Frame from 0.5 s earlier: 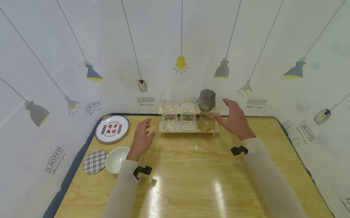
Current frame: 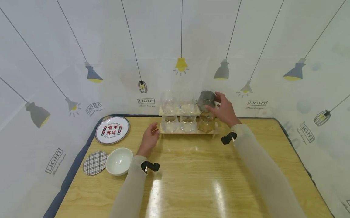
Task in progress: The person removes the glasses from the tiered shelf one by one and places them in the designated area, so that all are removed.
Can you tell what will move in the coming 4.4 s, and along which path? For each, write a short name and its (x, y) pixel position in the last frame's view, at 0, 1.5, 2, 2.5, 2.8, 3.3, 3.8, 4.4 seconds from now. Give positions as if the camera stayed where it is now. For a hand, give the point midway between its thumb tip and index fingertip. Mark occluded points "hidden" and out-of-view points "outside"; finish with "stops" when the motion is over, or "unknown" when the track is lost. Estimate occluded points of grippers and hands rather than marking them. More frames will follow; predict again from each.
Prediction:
dark gray faceted glass: (206, 101) (225, 102) (232, 115) (234, 127) stops
right hand: (209, 99) (224, 101) (232, 114) (233, 125) (232, 127) (233, 127) (238, 123) (232, 107)

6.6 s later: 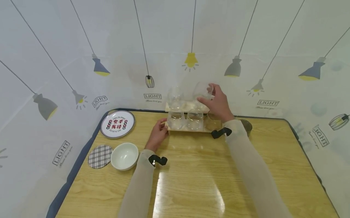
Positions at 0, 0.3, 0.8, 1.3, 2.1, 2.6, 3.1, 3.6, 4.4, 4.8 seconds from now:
clear faceted glass: (203, 92) (216, 91) (243, 98) (264, 111) (267, 131) (263, 135) stops
right hand: (203, 92) (215, 91) (242, 96) (262, 108) (265, 127) (261, 130) (264, 127) (263, 114) (223, 99) (206, 97)

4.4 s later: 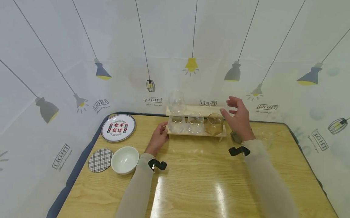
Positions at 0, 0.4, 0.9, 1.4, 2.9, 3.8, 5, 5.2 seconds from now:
clear faceted glass: (176, 103) (176, 103) (176, 103) (178, 101) (196, 97) (248, 109) (289, 135) (288, 139)
right hand: (223, 103) (206, 100) (190, 98) (179, 98) (194, 95) (244, 107) (288, 129) (288, 134)

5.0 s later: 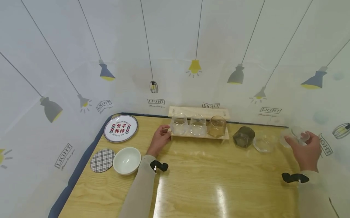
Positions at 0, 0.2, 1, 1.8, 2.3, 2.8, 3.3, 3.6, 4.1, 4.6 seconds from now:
clear faceted glass: (293, 139) (291, 143) (290, 145) stops
amber faceted glass: (217, 127) (217, 127) (217, 127) (217, 127) (217, 127) (218, 126) (218, 126) (220, 129) (235, 143) (245, 154)
right hand: (292, 132) (291, 137) (291, 141) (273, 126) (236, 123) (219, 125) (215, 125) (218, 127) (231, 140) (243, 150)

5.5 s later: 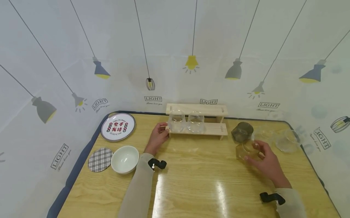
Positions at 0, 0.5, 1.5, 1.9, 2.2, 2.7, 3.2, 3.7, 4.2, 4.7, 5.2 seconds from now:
clear gold-rimmed glass: (196, 122) (196, 122) (196, 122) (196, 122) (196, 122) (199, 128) (221, 137) (250, 143) (279, 146) (281, 149) (274, 154)
right hand: (247, 146) (249, 138) (205, 123) (195, 122) (195, 122) (199, 128) (220, 135) (247, 141) (274, 141) (275, 144) (271, 150)

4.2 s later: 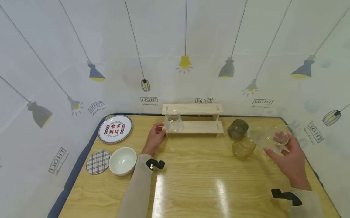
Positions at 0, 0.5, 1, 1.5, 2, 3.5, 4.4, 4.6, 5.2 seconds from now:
clear gold-rimmed glass: (272, 142) (275, 144) (269, 150) stops
right hand: (268, 137) (270, 140) (266, 146) (267, 144) (273, 138) (204, 119) (176, 118) (173, 117) (173, 120)

